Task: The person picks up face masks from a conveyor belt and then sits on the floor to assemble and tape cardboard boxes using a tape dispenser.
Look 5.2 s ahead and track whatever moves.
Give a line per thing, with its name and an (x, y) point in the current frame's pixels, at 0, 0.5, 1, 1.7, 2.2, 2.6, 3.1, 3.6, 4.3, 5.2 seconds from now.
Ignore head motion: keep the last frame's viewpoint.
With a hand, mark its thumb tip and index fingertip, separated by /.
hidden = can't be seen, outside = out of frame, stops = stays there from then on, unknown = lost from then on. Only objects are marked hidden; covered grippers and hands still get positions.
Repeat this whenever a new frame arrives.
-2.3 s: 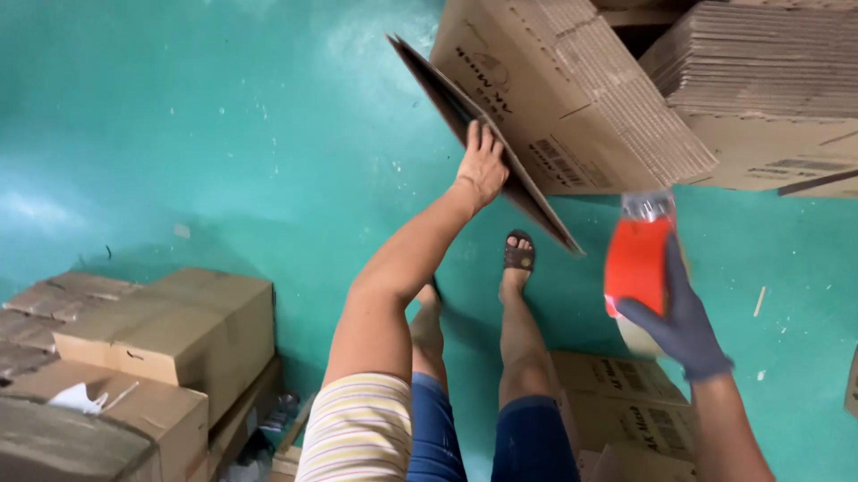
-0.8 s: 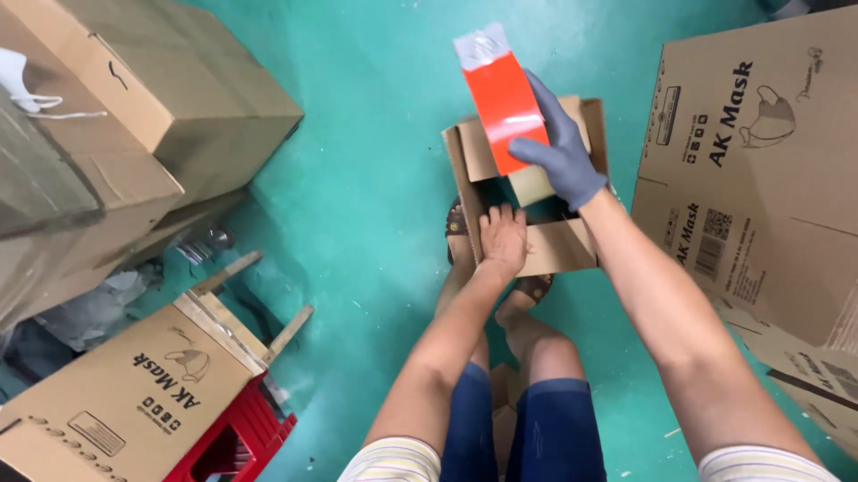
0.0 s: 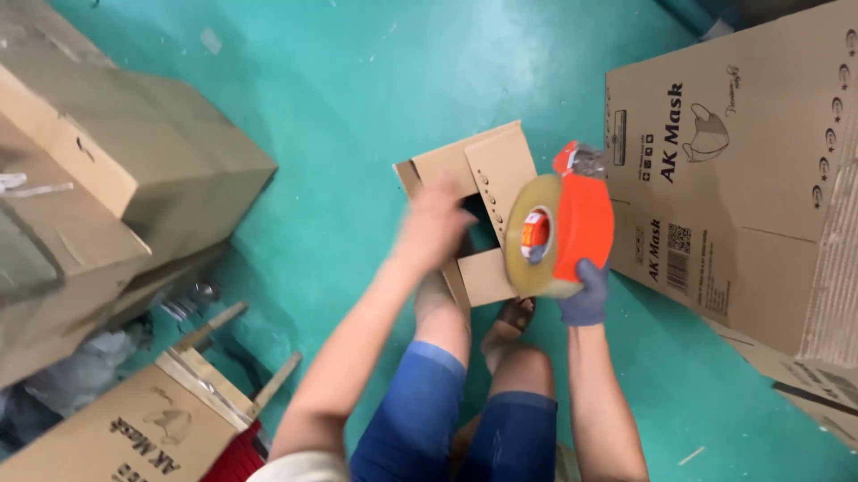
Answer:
orange tape dispenser with clear tape roll: (559, 228) (579, 252) (614, 335) (533, 290) (517, 276) (521, 277) (531, 279) (593, 385) (613, 419) (522, 230)
AK Mask cardboard box: (476, 214) (494, 229) (523, 240) (517, 238) (525, 228) (526, 232) (531, 243) (516, 239) (510, 227) (373, 121)
left hand: (454, 217)/(442, 175) (487, 176)/(470, 144) (481, 191)/(464, 160) (475, 183)/(467, 160) (495, 193)/(492, 202) (473, 175)/(470, 183) (492, 177)/(481, 154) (487, 174)/(481, 157) (529, 336)/(575, 319) (316, 201)/(299, 201)
right hand: (594, 256)/(592, 212) (606, 297)/(596, 251) (602, 331)/(641, 319) (551, 349)/(574, 274) (531, 329)/(536, 258) (537, 325)/(539, 250) (533, 297)/(540, 245) (600, 420)/(600, 355) (612, 457)/(617, 388) (472, 245)/(491, 203)

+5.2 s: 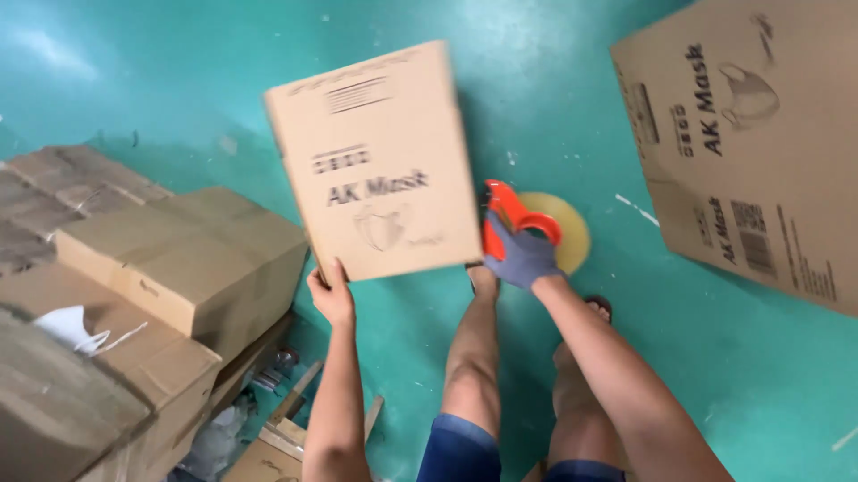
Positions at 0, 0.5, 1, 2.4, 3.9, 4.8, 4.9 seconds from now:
orange tape dispenser with clear tape roll: (534, 230) (653, 359) (753, 343) (704, 268) (574, 304) (545, 297) (545, 294)
AK Mask cardboard box: (375, 163) (335, 168) stops
AK Mask cardboard box: (744, 141) (759, 156) (586, 202) (504, 239) (508, 247) (524, 237) (524, 237)
left hand: (339, 259)/(327, 261) (779, 186)/outside (575, 262)/(571, 247) (525, 301)/(493, 231) (477, 192)/(468, 174) (468, 171)/(465, 174) (466, 167)/(463, 170)
right hand: (488, 259)/(496, 212) (650, 359)/(654, 316) (668, 344)/(741, 292) (618, 291)/(623, 214) (588, 361)/(615, 288) (560, 339)/(558, 263) (555, 331)/(556, 263)

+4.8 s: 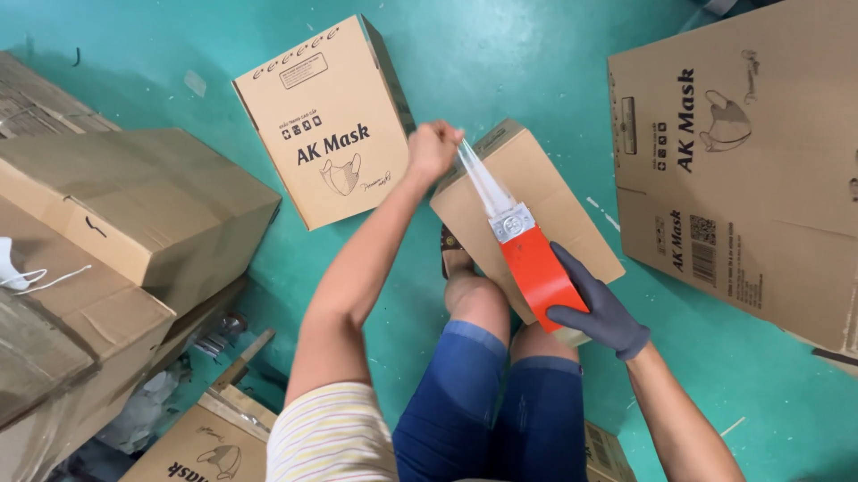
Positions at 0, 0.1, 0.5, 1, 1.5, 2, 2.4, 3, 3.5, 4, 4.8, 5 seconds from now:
orange tape dispenser with clear tape roll: (539, 274) (539, 272) (544, 276) (614, 362) (602, 342) (597, 297) (465, 201) (629, 367) (717, 378) (694, 294) (657, 130) (513, 158)
AK Mask cardboard box: (527, 214) (527, 214) (538, 233) (546, 230) (535, 212) (579, 141) (292, 150) (271, 141) stops
AK Mask cardboard box: (735, 167) (735, 167) (735, 167) (735, 167) (735, 167) (735, 167) (735, 167) (740, 196) (618, 208) (538, 239) (523, 254) (505, 257)
left hand: (470, 147)/(466, 150) (466, 144)/(462, 146) (497, 168)/(492, 154) (498, 167)/(491, 144) (558, 303)/(582, 284) (467, 166)/(433, 127) (253, 250)/(245, 256) (765, 219)/(851, 209) (608, 259)/(607, 248) (523, 337)/(502, 322) (536, 298)/(541, 285) (529, 300)/(530, 286)
right hand: (549, 314)/(554, 245) (545, 307)/(552, 244) (549, 291)/(554, 240) (623, 391)/(622, 336) (583, 351)/(595, 309) (569, 270)/(573, 249) (427, 225)/(433, 176) (642, 371)/(628, 334) (679, 344)/(719, 323) (626, 283)/(683, 240) (647, 152)/(693, 76) (525, 183)/(548, 118)

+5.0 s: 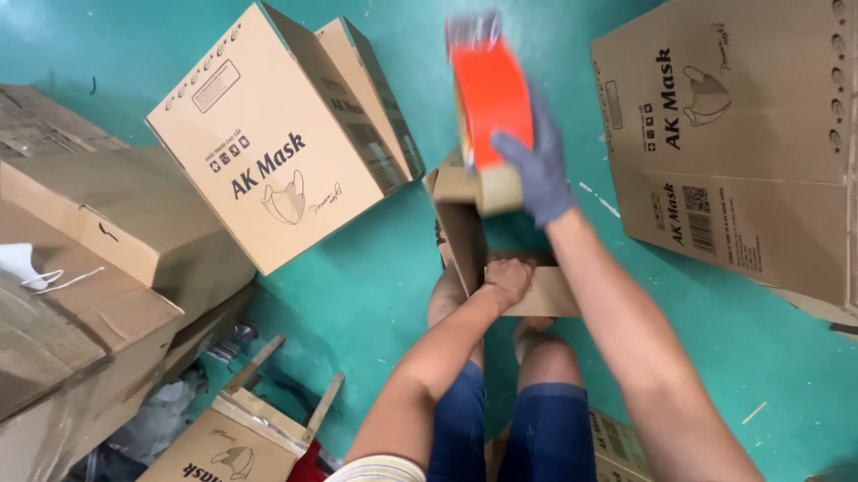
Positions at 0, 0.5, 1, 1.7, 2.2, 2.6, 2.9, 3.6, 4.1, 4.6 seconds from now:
orange tape dispenser with clear tape roll: (489, 114) (653, 248) (623, 240) (619, 307) (682, 258) (684, 234) (643, 235) (556, 231) stops
AK Mask cardboard box: (503, 241) (494, 234) (492, 226) (536, 232) (530, 192) (532, 188) (533, 188) (542, 190) (546, 183) (551, 187)
left hand: (529, 281)/(529, 267) (518, 281)/(503, 226) (441, 199)/(429, 171) (501, 164)/(490, 159) (491, 125)/(476, 102) (493, 126)/(479, 103) (503, 132)/(491, 108) (506, 118)/(499, 93) (498, 136)/(502, 134) (502, 125)/(493, 94)
right hand: (501, 136)/(522, 72) (609, 281)/(627, 214) (673, 279)/(641, 239) (618, 300)/(645, 292) (653, 288)/(683, 253) (661, 268)/(696, 232) (628, 253)/(668, 230) (571, 273)/(576, 210) (570, 270)/(571, 200) (568, 249)/(575, 197)

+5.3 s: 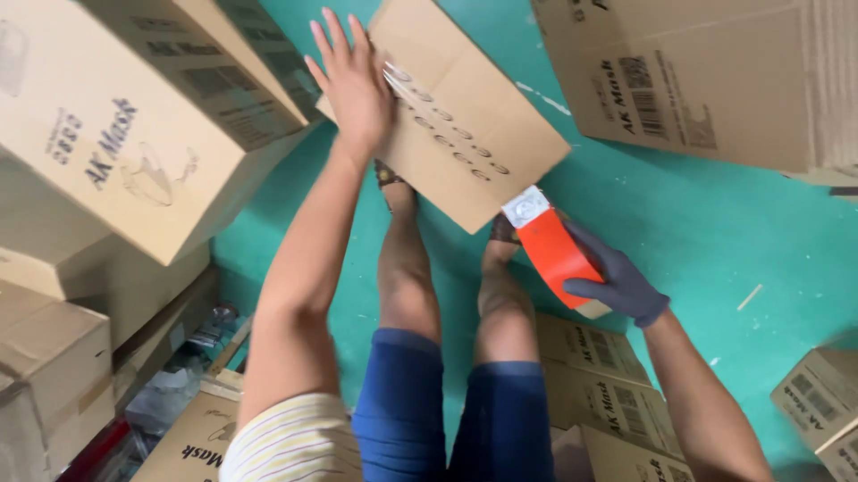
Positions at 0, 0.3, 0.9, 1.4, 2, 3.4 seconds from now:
orange tape dispenser with clear tape roll: (555, 254) (569, 275) (530, 226) (276, 146) (563, 273) outside
AK Mask cardboard box: (449, 118) (440, 106) (438, 108) (51, 160) (28, 170) (28, 170)
AK Mask cardboard box: (677, 78) (677, 78) (677, 78) (677, 78) (656, 24) (482, 171)
left hand: (397, 78)/(381, 48) (486, 220)/(527, 194) (386, 43)/(325, 12) (58, 318)/(72, 308) (672, 32)/outside (466, 217)/(465, 203)
right hand: (568, 288)/(569, 225) (576, 311)/(579, 248) (511, 185)/(523, 169) (250, 191)/(249, 114) (591, 282)/(573, 251) (408, 29)/outside

